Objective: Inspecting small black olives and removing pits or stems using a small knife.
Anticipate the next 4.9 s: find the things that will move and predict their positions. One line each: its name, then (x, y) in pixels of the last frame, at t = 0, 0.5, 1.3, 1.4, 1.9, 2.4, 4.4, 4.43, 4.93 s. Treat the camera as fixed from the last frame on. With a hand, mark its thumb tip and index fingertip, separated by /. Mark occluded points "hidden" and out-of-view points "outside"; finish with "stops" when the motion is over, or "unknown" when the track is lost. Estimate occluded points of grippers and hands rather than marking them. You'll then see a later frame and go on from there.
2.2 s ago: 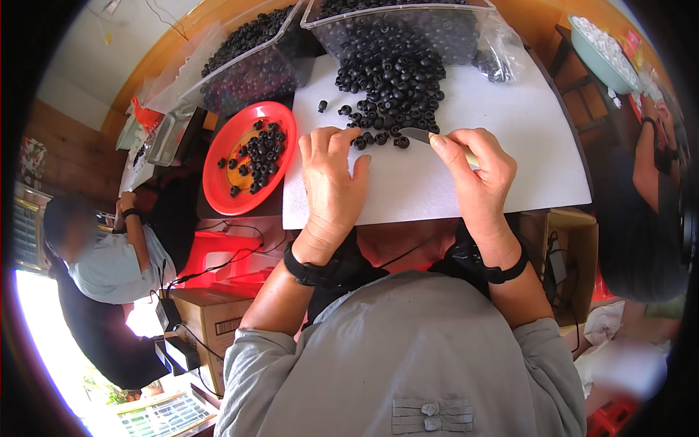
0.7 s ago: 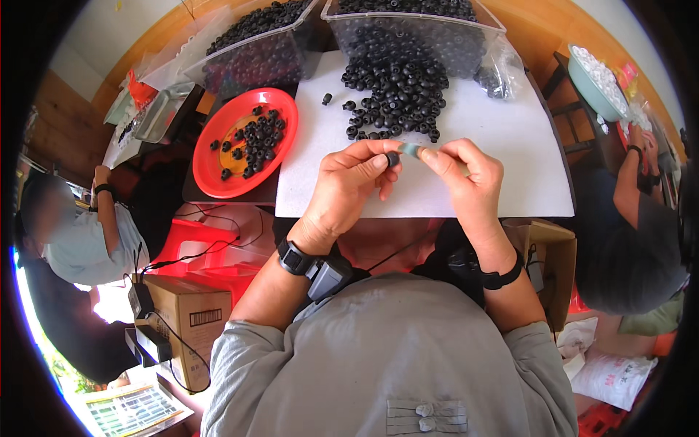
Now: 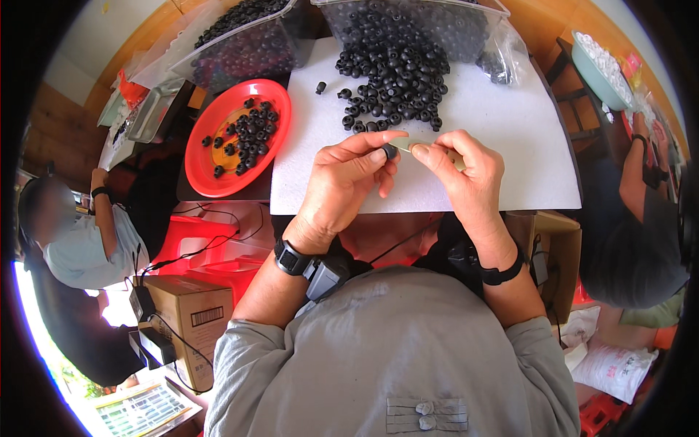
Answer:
small knife: (415, 145) (412, 164) (415, 151) (414, 151) (420, 158) (418, 159) (410, 171) (416, 162) (416, 150)
small black olive: (389, 152) (386, 153) (388, 157) (387, 156) (369, 146) hidden hidden hidden hidden
small black olive: hidden hidden hidden hidden hidden (372, 129) (386, 146) stops
left hand: (381, 152)/(398, 134) (379, 150)/(396, 139) (379, 154)/(398, 140) (379, 153)/(397, 140) (358, 147)/(373, 131) (323, 134)/(323, 120) (378, 145)/(395, 135) stops
right hand: (418, 146)/(440, 156) (412, 161)/(439, 168) (419, 149)/(439, 158) (418, 150)/(439, 159) (423, 155)/(440, 162) (423, 156)/(438, 162) (416, 162)/(432, 164) (420, 160)/(434, 163) (423, 147)/(434, 153)

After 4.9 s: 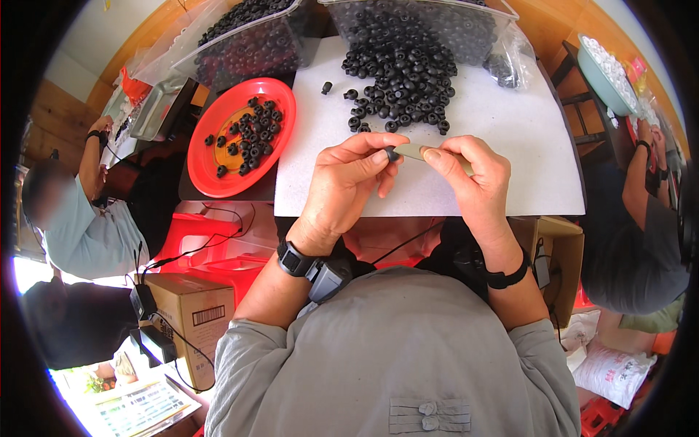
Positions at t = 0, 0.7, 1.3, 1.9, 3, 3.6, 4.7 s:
small knife: (422, 153) (436, 158) (431, 147) (440, 156) (456, 157) (432, 133) (420, 142)
small black olive: (391, 154) (358, 135) hidden hidden hidden hidden hidden
small black olive: (364, 128) (364, 128) (364, 128) (381, 142) (384, 141) (396, 144) (395, 148)
left hand: (383, 152)/(401, 139) (348, 141)/(361, 125) (337, 138)/(335, 127) (372, 150)/(381, 134) (379, 147)/(388, 137) (390, 142)/(405, 128) (390, 144)/(406, 130)
right hand: (429, 151)/(440, 156) (439, 160)/(448, 161) (445, 152)/(444, 146) (449, 162)/(451, 155) (468, 164)/(464, 158) (432, 135)/(446, 145) (422, 144)/(442, 153)

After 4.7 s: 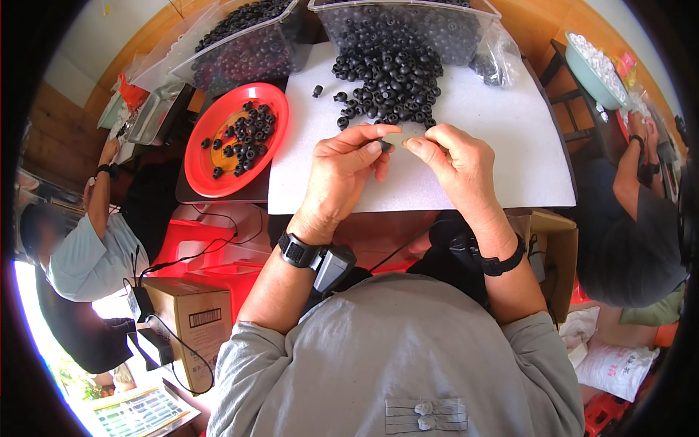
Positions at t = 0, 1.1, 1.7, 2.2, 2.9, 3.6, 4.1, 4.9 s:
small knife: (408, 140) (411, 145) (409, 154) (408, 155) (412, 150) (421, 140) (415, 145) (417, 145)
small black olive: (383, 145) (384, 147) (298, 128) hidden hidden hidden hidden hidden
small black olive: (342, 122) (342, 122) (342, 122) (343, 123) (348, 135) (392, 147) (389, 148) (385, 148)
left hand: (379, 143)/(394, 129) (377, 145)/(393, 131) (293, 134)/(301, 115) (335, 125)/(332, 119) (346, 138)/(347, 129) (383, 146)/(396, 135) stops

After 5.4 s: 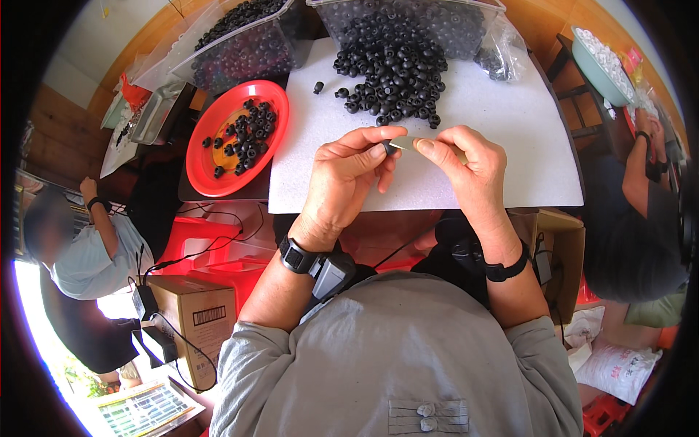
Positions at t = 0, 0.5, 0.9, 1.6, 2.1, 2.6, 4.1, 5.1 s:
small knife: (417, 144) (413, 156) (420, 142) (424, 152) (420, 154) (418, 152) (409, 147) (407, 160)
small black olive: (388, 145) (390, 145) (389, 147) (345, 137) hidden hidden hidden hidden
small black olive: (319, 86) (319, 86) (319, 86) (319, 86) (319, 86) (346, 98) (383, 153) (382, 151)

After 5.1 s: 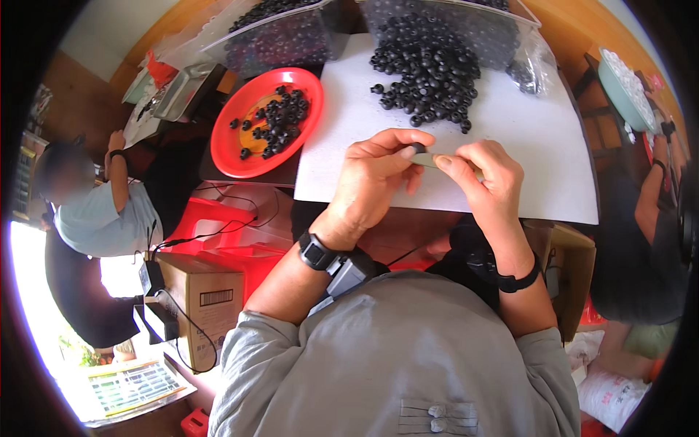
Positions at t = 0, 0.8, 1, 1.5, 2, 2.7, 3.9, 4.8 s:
small knife: (437, 161) (447, 156) (446, 156) (447, 141) (482, 138) (448, 139) (438, 150) (443, 146)
small black olive: (377, 90) (376, 87) (376, 85) (377, 123) (388, 124) (417, 141) stops
left hand: (410, 148)/(425, 137) (370, 92)/(374, 82) (371, 90)/(374, 82) (367, 129)/(369, 119) (384, 129)/(388, 121) (410, 142)/(424, 128) stops
right hand: (444, 155)/(461, 162) (452, 154)/(463, 159) (450, 153)/(461, 159) (463, 157)/(452, 140) (486, 150)/(483, 137) (448, 144)/(465, 151) (441, 154)/(461, 157) (445, 148)/(466, 157)

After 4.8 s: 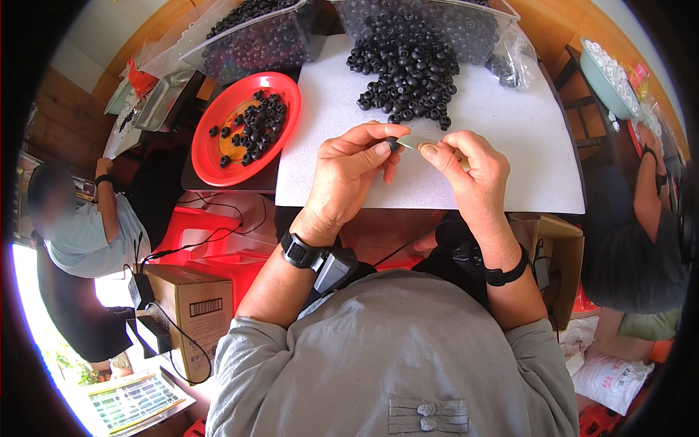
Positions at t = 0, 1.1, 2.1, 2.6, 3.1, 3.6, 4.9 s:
small knife: (422, 144) (423, 146) (426, 148) (423, 151) (423, 150) (429, 131) (417, 151)
small black olive: (391, 144) (394, 144) (285, 119) hidden hidden hidden hidden
small black olive: hidden hidden (369, 102) (368, 104) (369, 134) (397, 142) (392, 143)
left hand: (388, 145)/(402, 129) (390, 146)/(404, 133) (292, 123)/(297, 108) (357, 111)/(360, 100) (358, 137)/(364, 128) (391, 143)/(403, 131) (387, 142)/(402, 129)

